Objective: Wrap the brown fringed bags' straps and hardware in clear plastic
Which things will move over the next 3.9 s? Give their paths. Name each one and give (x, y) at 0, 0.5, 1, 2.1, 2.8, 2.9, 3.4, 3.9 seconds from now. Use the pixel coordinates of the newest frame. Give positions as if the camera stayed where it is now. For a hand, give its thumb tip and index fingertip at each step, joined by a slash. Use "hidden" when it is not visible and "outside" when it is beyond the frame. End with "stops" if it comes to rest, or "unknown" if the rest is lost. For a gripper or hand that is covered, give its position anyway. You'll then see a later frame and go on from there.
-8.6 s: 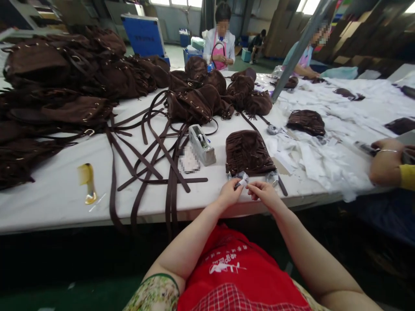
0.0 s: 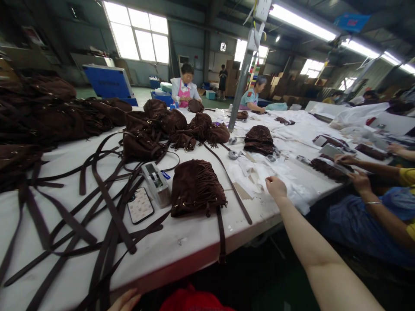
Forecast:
brown fringed bag: (196, 187) (196, 187) (196, 187) (201, 183) (202, 185) (202, 184) (206, 186) (207, 186)
clear plastic sleeve: hidden (266, 181) (252, 193) (167, 296) (189, 276) (196, 260) (185, 240) hidden
right hand: (265, 183)/(266, 182) (271, 185)/(272, 192) (249, 201)/(244, 201) (219, 263)/(220, 268) (241, 239)/(240, 241) (242, 238)/(241, 242) (265, 240)/(266, 241) (248, 304)/(240, 293)

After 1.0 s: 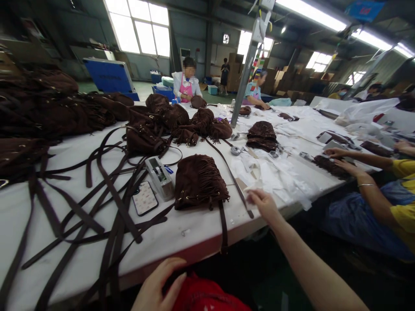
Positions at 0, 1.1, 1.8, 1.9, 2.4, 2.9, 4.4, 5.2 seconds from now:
brown fringed bag: (200, 181) (203, 178) (204, 179) (204, 179) (208, 181) stops
clear plastic sleeve: (254, 187) (172, 282) (192, 264) (198, 250) (188, 232) hidden (230, 279) (217, 264)
left hand: (190, 273)/(194, 266) (160, 248)/(161, 251) (210, 230)/(209, 232) (216, 215)/(216, 217) (195, 195)/(197, 196) (189, 214)/(192, 215) (230, 278)/(233, 283) (218, 256)/(218, 264)
right hand: (251, 195)/(246, 195) (220, 253)/(222, 258) (243, 231)/(241, 233) (244, 231)/(242, 234) (266, 232)/(267, 234) (248, 290)/(241, 281) (241, 255)/(240, 239) (239, 242)/(239, 229)

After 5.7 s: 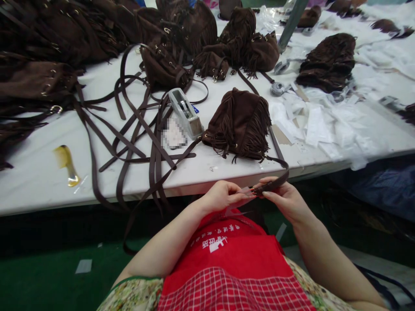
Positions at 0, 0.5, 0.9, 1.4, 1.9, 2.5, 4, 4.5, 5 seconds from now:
clear plastic sleeve: (241, 198) (251, 200) (248, 197) (245, 204) (250, 191) (256, 185) (243, 183) (252, 182) (262, 186)
left hand: (251, 197)/(244, 203) (256, 213)/(251, 210) (257, 201)/(253, 203) (252, 193)/(252, 202) (252, 183)/(251, 194) (258, 181)/(253, 189) (238, 206)/(234, 217) (231, 181)/(243, 195) (252, 191)/(254, 197)
right hand: (264, 194)/(262, 182) (263, 191)/(254, 188) (263, 186)/(253, 184) (263, 180)/(250, 181) (264, 179)/(249, 179) (272, 172)/(270, 169) (243, 188)/(240, 191) (256, 183)/(250, 185) (251, 183)/(245, 180)

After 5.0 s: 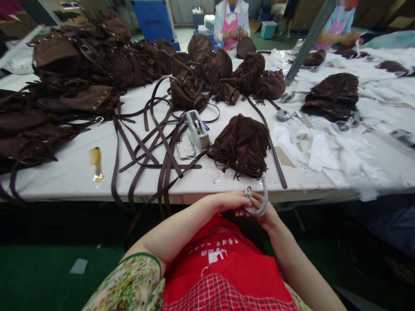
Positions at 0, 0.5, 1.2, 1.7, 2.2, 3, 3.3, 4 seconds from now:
clear plastic sleeve: (261, 204) (258, 199) (258, 192) (256, 191) (253, 191) (251, 191) (248, 187) (248, 187)
tan cardboard strip: hidden hidden hidden hidden hidden (278, 150) (273, 173) (261, 202)
left hand: (250, 207)/(252, 214) (245, 185)/(248, 203) (251, 189)/(252, 196) (253, 197)/(252, 204) (254, 201)/(250, 205) (249, 195)/(244, 202) (247, 190)/(245, 198) (247, 187)/(246, 194)
right hand: (250, 199)/(245, 196) (249, 202)/(249, 197) (256, 199)/(254, 198) (257, 197)/(257, 193) (255, 193)/(249, 195) (287, 161)/(286, 161) (286, 179)/(285, 184) (270, 206)/(269, 209)

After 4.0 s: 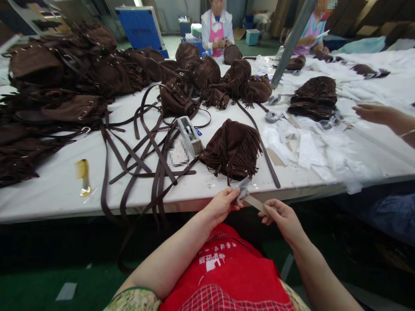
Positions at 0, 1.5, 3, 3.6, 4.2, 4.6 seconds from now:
clear plastic sleeve: (243, 189) (236, 191) (228, 187) (234, 191) (229, 188) (235, 181)
tan cardboard strip: (255, 203) (240, 191) hidden hidden hidden hidden
left hand: (241, 189)/(240, 196) (236, 195)/(238, 201) (234, 189)/(229, 185) (237, 195)/(238, 199) (233, 190)/(234, 193) (233, 183)/(233, 190)
right hand: (264, 206)/(264, 210) (237, 193)/(240, 196) (233, 185)/(232, 187) (235, 189)/(234, 190) (241, 196)/(228, 190) (240, 172)/(232, 168)

